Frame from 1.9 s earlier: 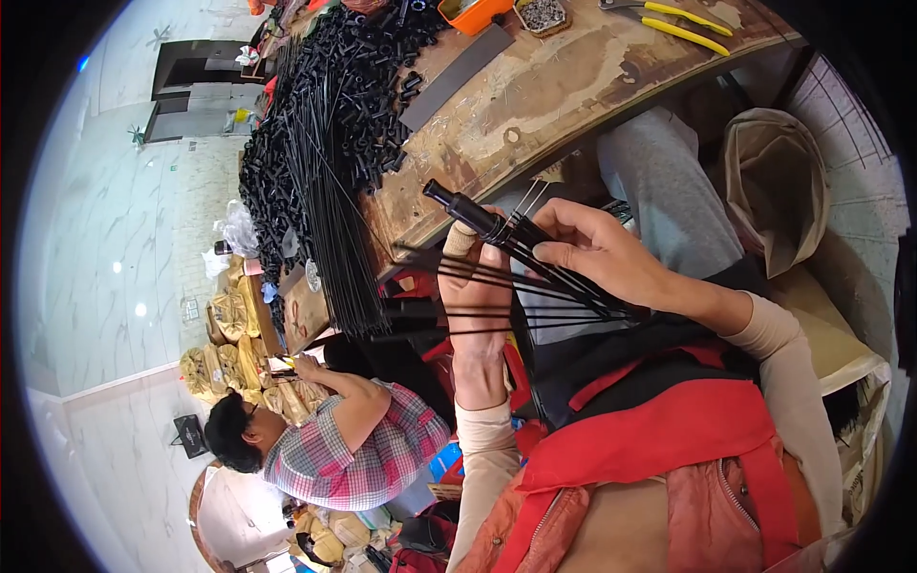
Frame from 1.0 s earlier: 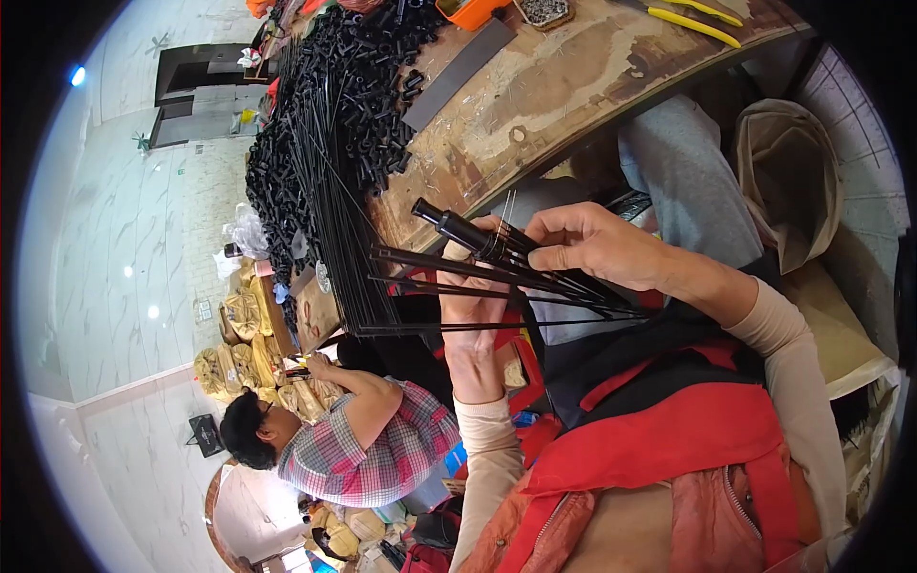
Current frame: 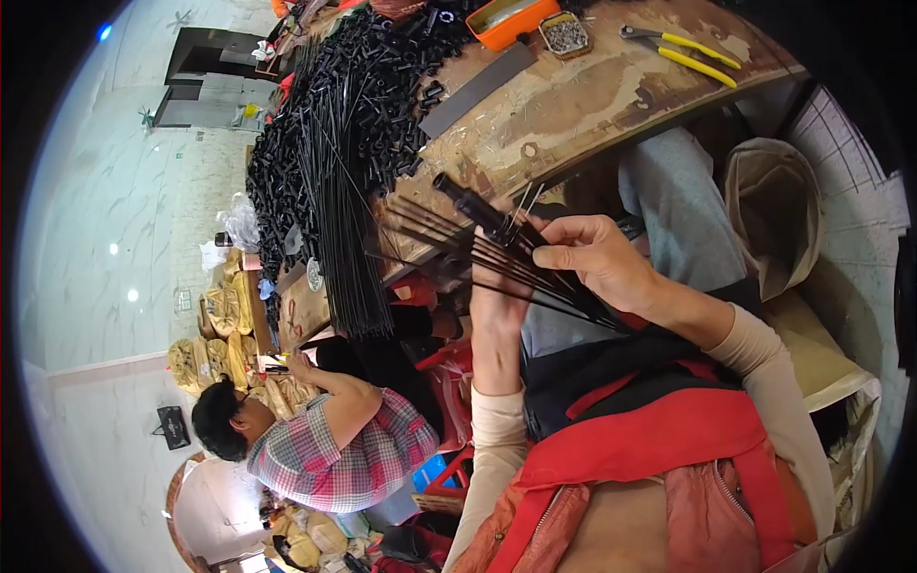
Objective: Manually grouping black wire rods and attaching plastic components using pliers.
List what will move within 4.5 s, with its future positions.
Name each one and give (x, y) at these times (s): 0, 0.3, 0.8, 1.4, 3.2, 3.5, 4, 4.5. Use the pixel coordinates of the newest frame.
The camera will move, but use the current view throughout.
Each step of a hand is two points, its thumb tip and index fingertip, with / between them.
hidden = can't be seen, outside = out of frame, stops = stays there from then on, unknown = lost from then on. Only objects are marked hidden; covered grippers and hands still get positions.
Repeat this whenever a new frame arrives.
bundle of black wire rods with plastic runner: (527, 264) (489, 267) (514, 281) (514, 274) (575, 252) (536, 244) (542, 270) (551, 266)
yellow-handled pliers: (686, 53) (686, 53) (686, 53) (686, 53) (662, 45) (660, 198) (617, 246) (637, 256)
left hand: (490, 231)/(505, 207) (525, 250)/(504, 232) (523, 257)/(514, 239) (534, 252)/(522, 239) (615, 259)/(600, 226) (586, 238)/(581, 217) (582, 281)/(583, 226) (606, 284)/(606, 236)
right hand: (540, 260)/(531, 251) (534, 264)/(528, 249) (534, 266)/(532, 247) (545, 256)/(540, 245) (673, 69)/(676, 44) (672, 219)/(656, 215) (659, 240)/(602, 209) (679, 274)/(656, 227)

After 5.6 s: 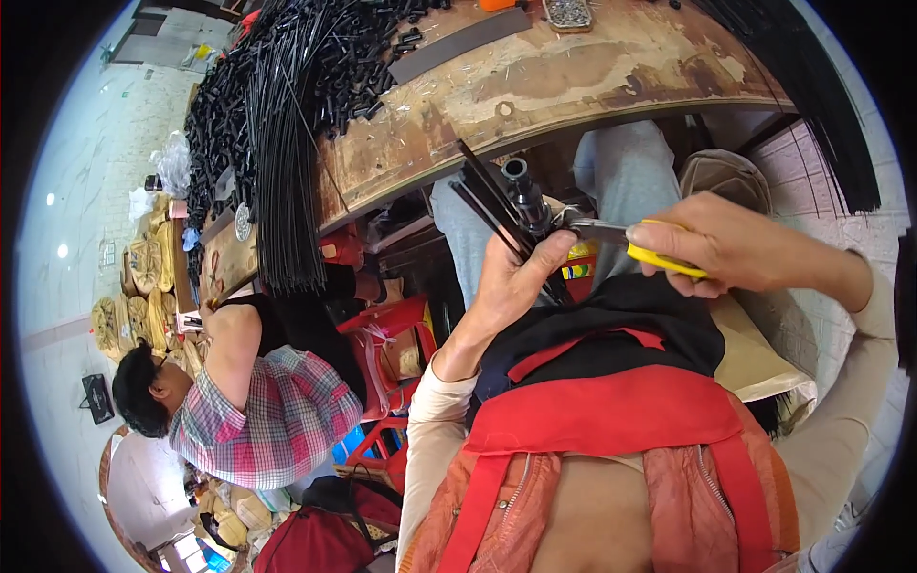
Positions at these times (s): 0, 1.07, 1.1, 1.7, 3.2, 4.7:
bundle of black wire rods with plastic runner: (521, 226) (510, 223) (509, 225) (513, 231) (509, 232) (498, 203)
yellow-handled pliers: (633, 244) (604, 190) (604, 191) (616, 208) (634, 245) (616, 149)
left hand: (567, 240)/(570, 228) (553, 226)/(552, 227) (553, 226)/(555, 227) (552, 242)/(547, 228) (564, 259)/(571, 189) (534, 197)/(529, 153)
right hand: (638, 229)/(665, 278) (639, 199)/(581, 162) (640, 198)/(580, 162) (633, 206)/(589, 169) (658, 280)/(647, 250) (622, 151)/(621, 137)

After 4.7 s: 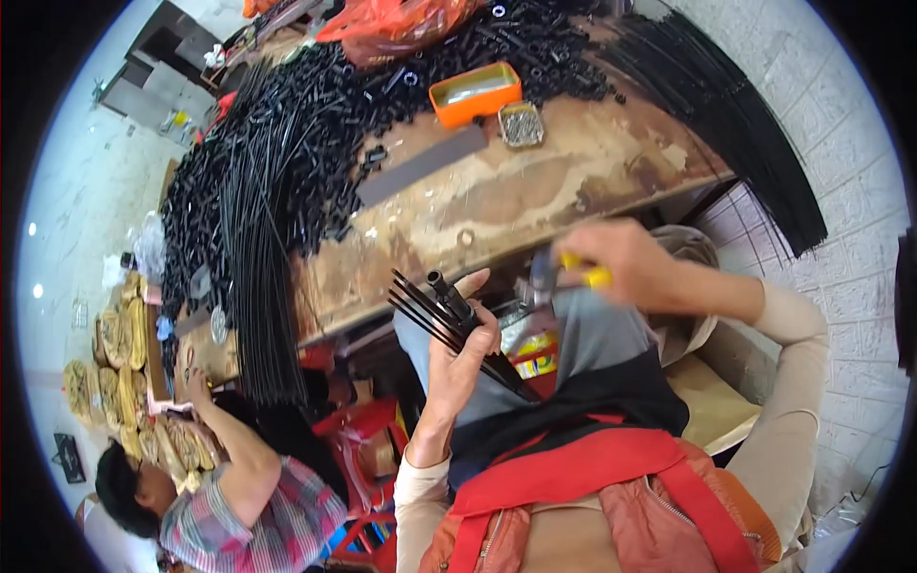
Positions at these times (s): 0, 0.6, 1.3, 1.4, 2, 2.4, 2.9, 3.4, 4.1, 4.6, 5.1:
bundle of black wire rods with plastic runner: (467, 332) (480, 285) (484, 333) (478, 336) (473, 327) (473, 322) (485, 336) (480, 350) (478, 344) (472, 341) (466, 347)
yellow-handled pliers: (570, 269) (525, 130) (546, 90) (557, 99) (555, 193) (544, 144) (571, 293) (559, 327) (562, 322) (548, 326) (550, 323)
left hand: (499, 328)/(492, 281) (508, 274)/(509, 250) (511, 325)/(509, 289) (506, 328)/(503, 292) (500, 315)/(499, 280) (500, 313)/(498, 280) (486, 349)/(515, 286) (479, 363)/(516, 305) (475, 357)/(510, 300) (473, 349)/(503, 294) (457, 354)/(502, 293)
right hand: (576, 271)/(574, 258) (542, 128)/(536, 122) (527, 105)/(531, 108) (530, 109)/(527, 114) (531, 205)/(523, 202) (546, 162)/(546, 161) (545, 323)/(544, 313) (527, 342)/(525, 327) (525, 333)/(525, 319) (515, 333)/(518, 319) (555, 333)/(560, 326)

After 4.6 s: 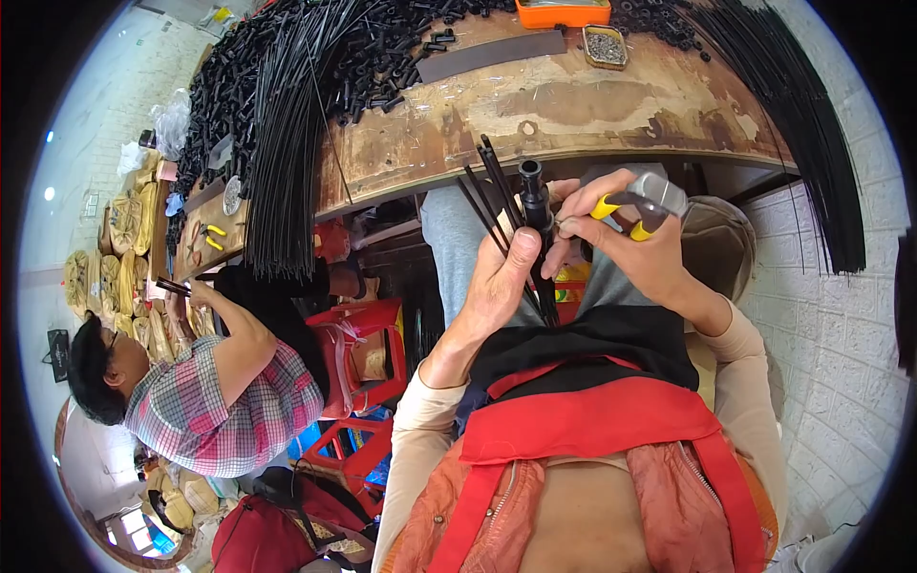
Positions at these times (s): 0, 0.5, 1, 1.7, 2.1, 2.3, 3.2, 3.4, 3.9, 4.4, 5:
bundle of black wire rods with plastic runner: (524, 226) (515, 232) (544, 239) (548, 248) (371, 227) (374, 239) (563, 260) (573, 266) (574, 282) (570, 250) (569, 210)
yellow-handled pliers: (633, 209) (619, 221) (642, 267) (659, 267) (696, 118) (702, 107) stops
left hand: (530, 229)/(563, 189) (511, 230)/(562, 188) (545, 237)/(589, 242) (553, 256)/(594, 234) (272, 197)/(330, 142) (182, 283)/(215, 195) (549, 263)/(560, 237) (564, 269)/(560, 253) (569, 282)/(553, 261) (571, 267)/(568, 251) (567, 221)/(563, 199)
right hand: (573, 228)/(581, 212) (609, 245)/(614, 240) (636, 284)/(614, 257) (649, 289)/(658, 271) (671, 143)/(686, 122) (622, 287)/(617, 280) (569, 286)/(565, 254) (576, 277)/(585, 255) (589, 300)/(600, 270) (589, 269)/(607, 241) (629, 34)/(628, 32)

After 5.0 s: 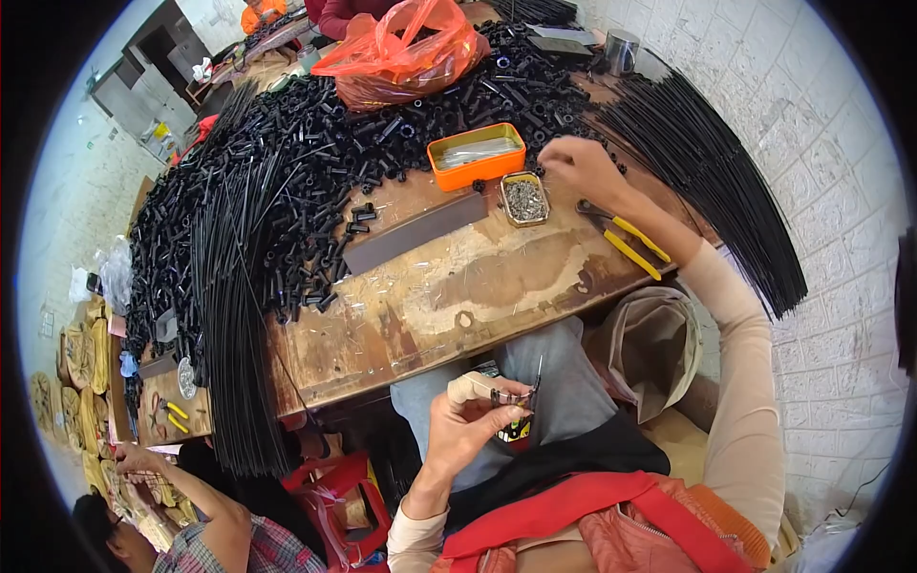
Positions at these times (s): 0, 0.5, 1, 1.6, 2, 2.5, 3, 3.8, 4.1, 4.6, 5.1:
bundle of black wire rods with plastic runner: (516, 404) (518, 417) (557, 436) (564, 473) (557, 480) (588, 474) (611, 476) (576, 459) (566, 464) (509, 466) (496, 458)
small black plastic notched cap: hidden hidden (574, 387) (584, 430) (581, 445) (624, 429) (642, 434) (590, 424) (584, 427) (479, 438) (447, 405)
left hand: (516, 414)/(509, 395) (521, 415)/(509, 402) (569, 432)/(574, 389) (570, 452)/(577, 421) (569, 454)/(572, 431) (597, 446)/(600, 432) (619, 438)/(621, 424) (573, 439)/(562, 428) (570, 444)/(559, 430) (507, 455)/(465, 428) (465, 425)/(449, 389)
right hand: (542, 170)/(540, 167) (543, 151)/(534, 137) (596, 390)/(572, 378) (604, 433)/(598, 420) (606, 453)/(602, 435) (632, 443)/(648, 429) (654, 456)/(656, 434) (599, 442)/(604, 432) (596, 443)/(598, 431) (521, 434)/(507, 422) (488, 425)/(486, 420)

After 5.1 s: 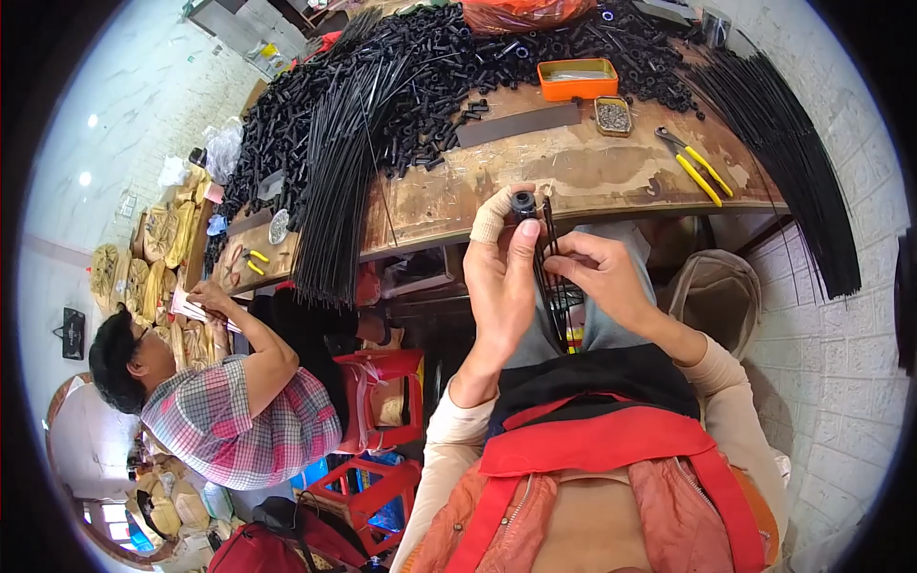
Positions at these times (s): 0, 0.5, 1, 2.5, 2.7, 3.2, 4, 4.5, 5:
bundle of black wire rods with plastic runner: (550, 286) (546, 300) (558, 306) (548, 316) (554, 321) (579, 314) (567, 311) (555, 312) (557, 304)
yellow-handled pliers: (695, 163) (695, 163) (695, 163) (602, 262) (616, 291) (651, 318) (633, 314) (618, 293) (615, 297)
small black plastic notched cap: (523, 203) (511, 211) (519, 207) (528, 267) (540, 290) (568, 289) (550, 274) (546, 273) (541, 281)
left hand: (533, 222)/(527, 192) (526, 225)/(513, 189) (530, 220)/(529, 199) (559, 279)/(556, 230) (570, 310)/(578, 264) (595, 308)/(601, 269) (572, 298)/(589, 262) (565, 286)/(573, 270) (564, 291)/(569, 275)
right hand: (550, 265)/(550, 263) (536, 270)/(538, 265) (537, 268)/(542, 255) (612, 263)/(582, 223) (636, 309)/(616, 274) (659, 349)/(648, 334) (639, 342)/(628, 319) (619, 313)/(625, 313) (611, 316)/(626, 321)

